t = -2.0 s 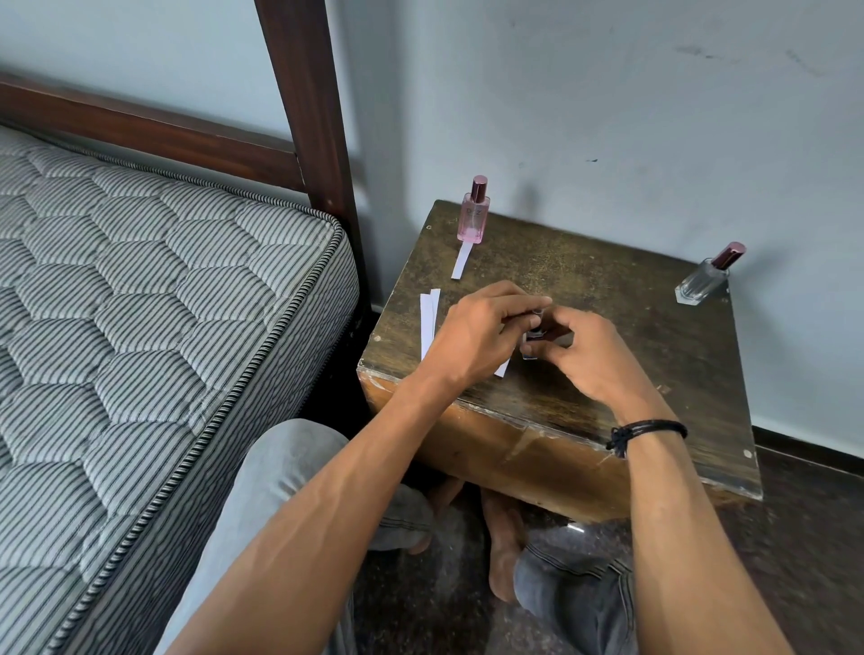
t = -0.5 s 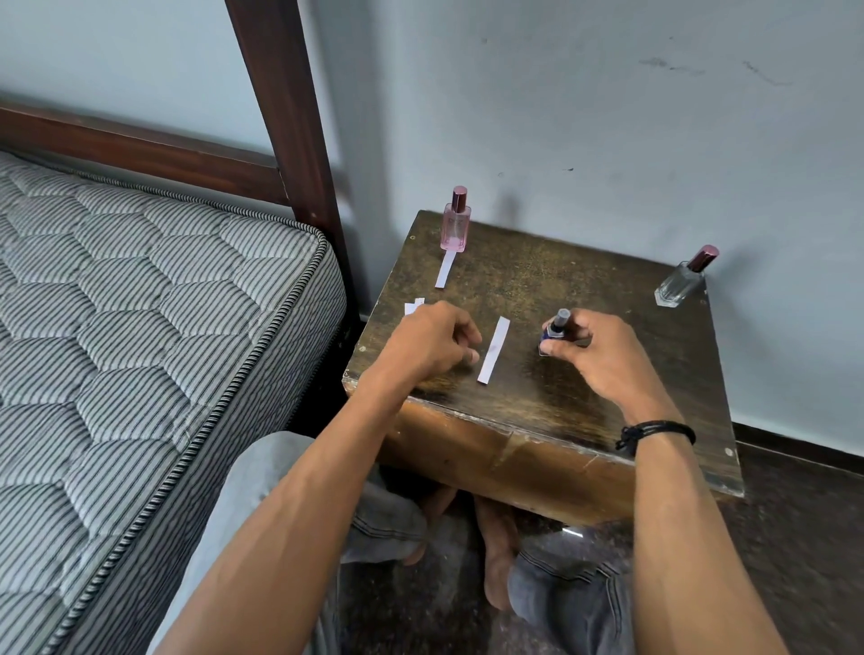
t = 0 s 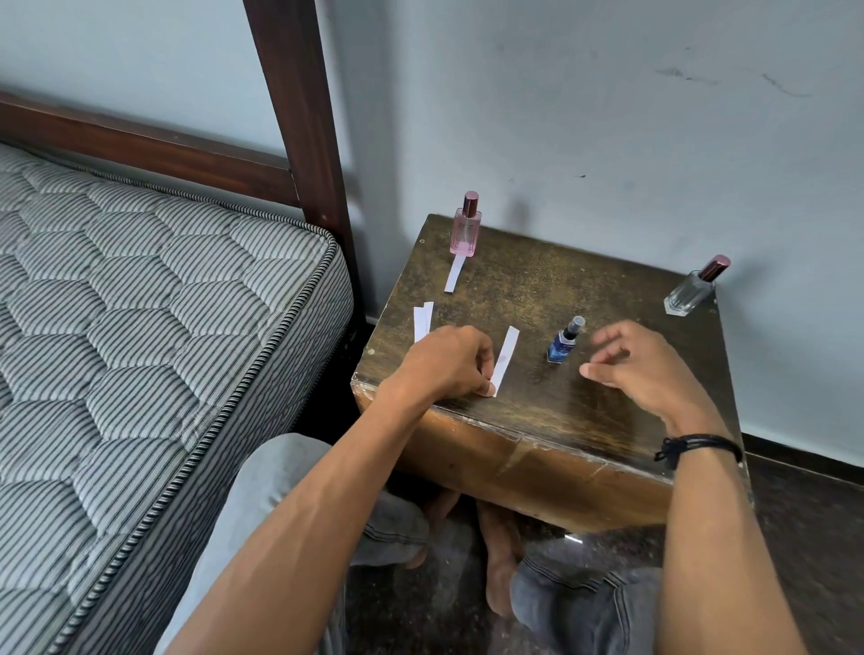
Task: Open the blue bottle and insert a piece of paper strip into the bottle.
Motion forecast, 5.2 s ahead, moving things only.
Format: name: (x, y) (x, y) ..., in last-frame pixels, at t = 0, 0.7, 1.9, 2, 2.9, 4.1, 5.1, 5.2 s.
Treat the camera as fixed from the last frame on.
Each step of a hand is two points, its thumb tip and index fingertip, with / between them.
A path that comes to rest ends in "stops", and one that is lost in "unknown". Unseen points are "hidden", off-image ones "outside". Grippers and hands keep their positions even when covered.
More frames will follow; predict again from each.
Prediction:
white paper strip: (504, 361) (499, 391) (504, 324) (511, 308) (547, 291) (567, 249) (556, 268) (557, 267)
left hand: (492, 392)/(484, 378) (481, 424)/(470, 404) (494, 379)/(480, 364) (496, 360)/(484, 348) (497, 353)/(491, 347) (535, 285)/(535, 288) (519, 288)/(514, 298) (519, 290)/(515, 298)
right hand: (579, 374)/(587, 350) (524, 363)/(517, 342) (544, 313)/(542, 310) (552, 288)/(549, 282) (560, 271)/(555, 263) (598, 230)/(605, 215) (594, 265)/(599, 253) (595, 262)/(603, 250)

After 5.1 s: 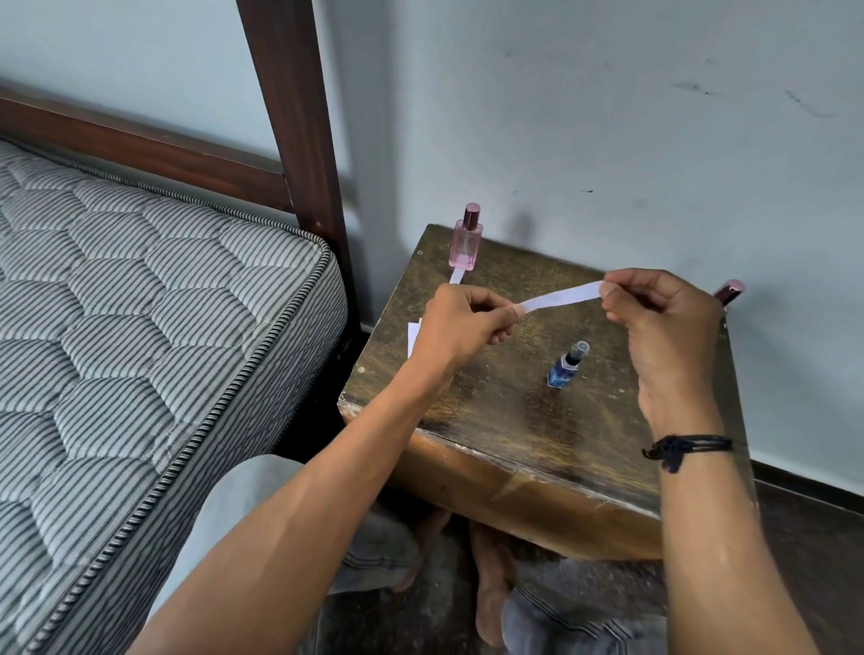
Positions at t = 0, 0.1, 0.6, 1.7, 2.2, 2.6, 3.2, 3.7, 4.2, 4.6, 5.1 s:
white paper strip: (562, 297) (563, 296) (565, 300) (572, 301) (565, 329) stops
left hand: (520, 310)/(514, 319) (520, 311)/(515, 320) (526, 321)/(526, 324) (530, 320)/(527, 321) (516, 337)/(519, 342) (521, 348)/(542, 339) (520, 355)/(545, 339) (523, 360)/(551, 339) (523, 361)/(552, 339) (517, 356)/(536, 333) (522, 365)/(532, 349)
right hand: (602, 288)/(607, 276) (603, 285)/(612, 273) (598, 290)/(605, 276) (609, 280)/(620, 267) (582, 299)/(578, 290) (570, 292)/(572, 285) (568, 305)/(566, 299) (572, 303)/(568, 299) (573, 302)/(568, 297) (601, 331)/(590, 318) (551, 384)/(558, 368)

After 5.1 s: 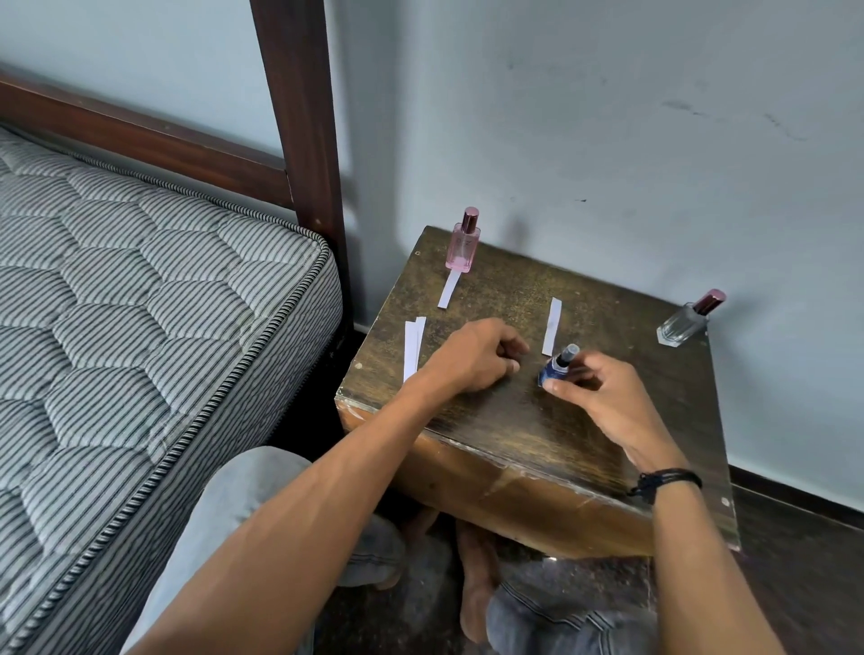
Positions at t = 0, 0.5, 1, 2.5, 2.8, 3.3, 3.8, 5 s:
small blue spray bottle: (558, 367) (585, 295) (570, 284) stops
left hand: (515, 365)/(525, 350) (519, 361)/(537, 329) (541, 321)/(551, 285) (542, 318)/(549, 285) (540, 319)/(551, 286) (539, 322)/(551, 286) (542, 318)/(550, 286) (446, 329)/(452, 297)
right hand: (542, 384)/(550, 369) (566, 307)/(572, 295) (564, 296)/(566, 282) (557, 303)/(571, 274) (561, 301)/(565, 279) (564, 299)/(565, 285) (559, 300)/(568, 280) (601, 362)/(601, 339)

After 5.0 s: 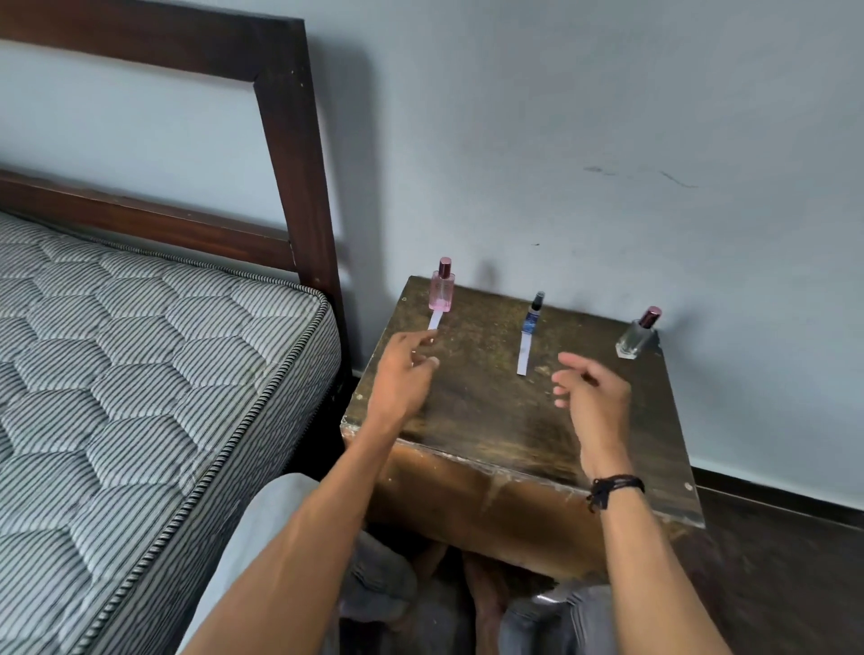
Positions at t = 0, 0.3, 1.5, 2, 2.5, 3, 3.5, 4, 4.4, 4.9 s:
white paper strip: hidden hidden (402, 381) (403, 376) (406, 382) (403, 390) (421, 370) (439, 369) (419, 377) (439, 406)
left hand: (432, 359)/(435, 331) (392, 389)/(400, 373) (384, 385)/(402, 375) (384, 390)/(404, 376) (396, 383)/(407, 369) (392, 385)/(404, 373) (396, 383)/(401, 367) (425, 340)/(434, 360) (420, 354)/(426, 354) (454, 382)/(454, 383)
right hand: (565, 375)/(563, 355) (512, 390)/(497, 376) (399, 408)/(403, 401) (423, 388)/(416, 385) (416, 392)/(416, 389) (406, 396)/(415, 399) (438, 368)/(436, 367) (462, 359)/(460, 363) (436, 381)/(444, 396) (450, 369)/(450, 364)

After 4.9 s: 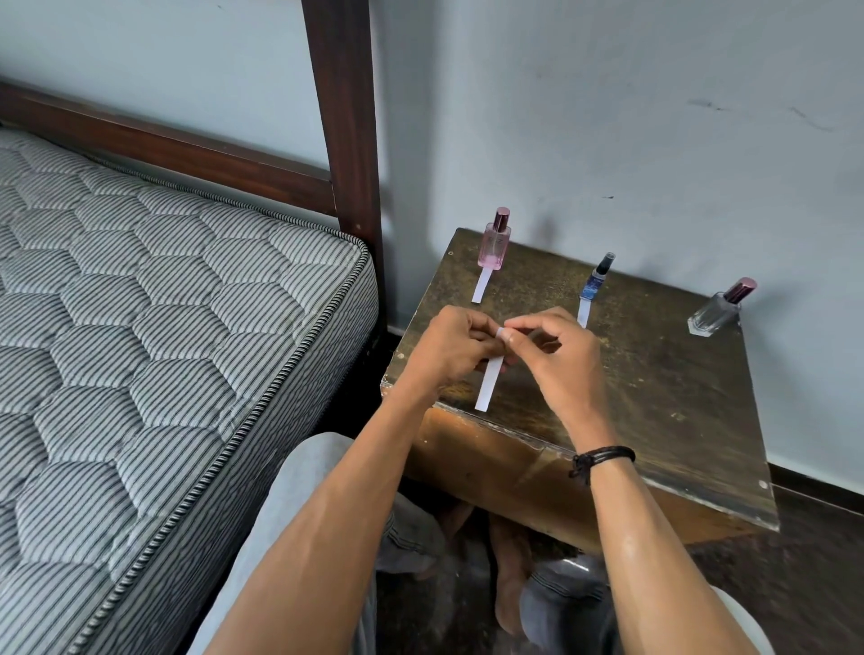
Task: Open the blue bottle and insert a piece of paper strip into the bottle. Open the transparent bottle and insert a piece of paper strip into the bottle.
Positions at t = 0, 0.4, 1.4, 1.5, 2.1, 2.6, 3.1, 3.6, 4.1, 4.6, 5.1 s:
white paper strip: (491, 373) (514, 353) (647, 388) (651, 397) (640, 411) stops
clear glass perfume bottle: (713, 315) (713, 315) (713, 315) (713, 315) (713, 315) (713, 315) (718, 313) (721, 316) (660, 356) (608, 376) (597, 379)
metallic pink bottle cap: (740, 290) (740, 290) (740, 290) (740, 290) (740, 290) (740, 290) (739, 290) (750, 294) (694, 321) (619, 333) (565, 306)
left hand: (507, 347)/(507, 348) (522, 351)/(515, 357) (652, 395)/(623, 414) (655, 412)/(624, 422) (631, 441)/(634, 418) (634, 443)/(637, 407) (643, 432)/(637, 394) (640, 424)/(639, 393) (626, 343)/(627, 327) (615, 339)/(611, 308) (564, 309)/(559, 285)
right hand: (504, 333)/(505, 328) (541, 321)/(540, 318) (643, 359)/(645, 370) (645, 369)/(647, 377) (629, 376)/(647, 369) (699, 343)/(725, 334) (698, 311)/(739, 309) (709, 312)/(722, 316) (643, 356)/(662, 358) (591, 380)/(618, 386) (582, 386)/(606, 388)

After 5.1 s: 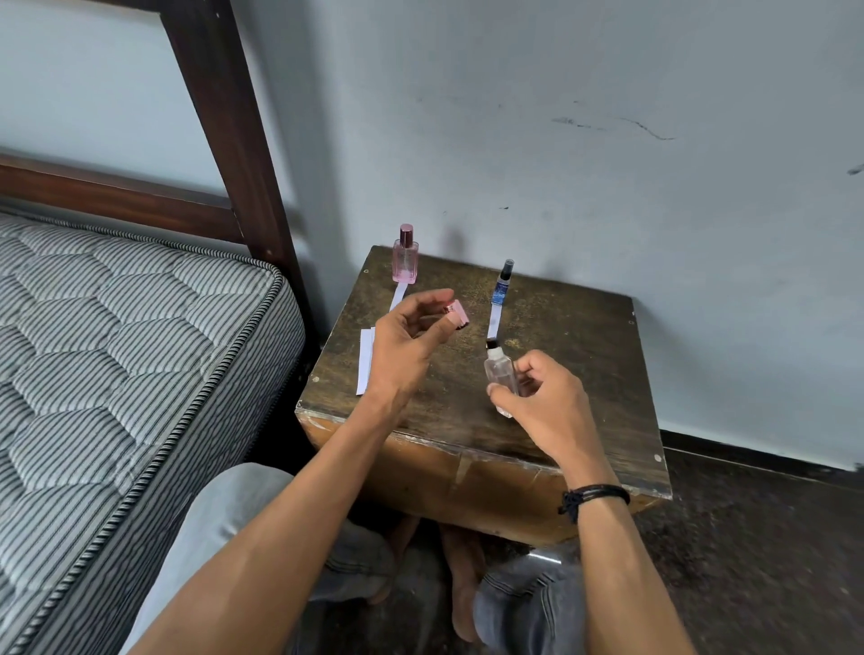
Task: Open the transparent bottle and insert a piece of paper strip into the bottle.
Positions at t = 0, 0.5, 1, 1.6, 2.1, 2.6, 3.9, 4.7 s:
clear glass perfume bottle: (501, 380) (525, 361) (547, 359) (582, 368) (578, 381) (571, 401) (562, 403) (562, 402)
metallic pink bottle cap: (458, 315) (456, 360) (455, 363) stops
left hand: (459, 317)/(453, 295) (462, 371)/(467, 348) (459, 375)/(466, 350) (520, 419)/(527, 393) (537, 431)/(537, 374) (549, 434)/(533, 342) (543, 436)/(529, 341) (541, 437)/(527, 344)
right hand: (488, 388)/(509, 388) (520, 355)/(516, 346) (539, 350)/(545, 324) (574, 352)/(561, 317) (572, 354)/(569, 327) (556, 397)/(551, 374) (546, 396)/(543, 380) (545, 394)/(545, 382)

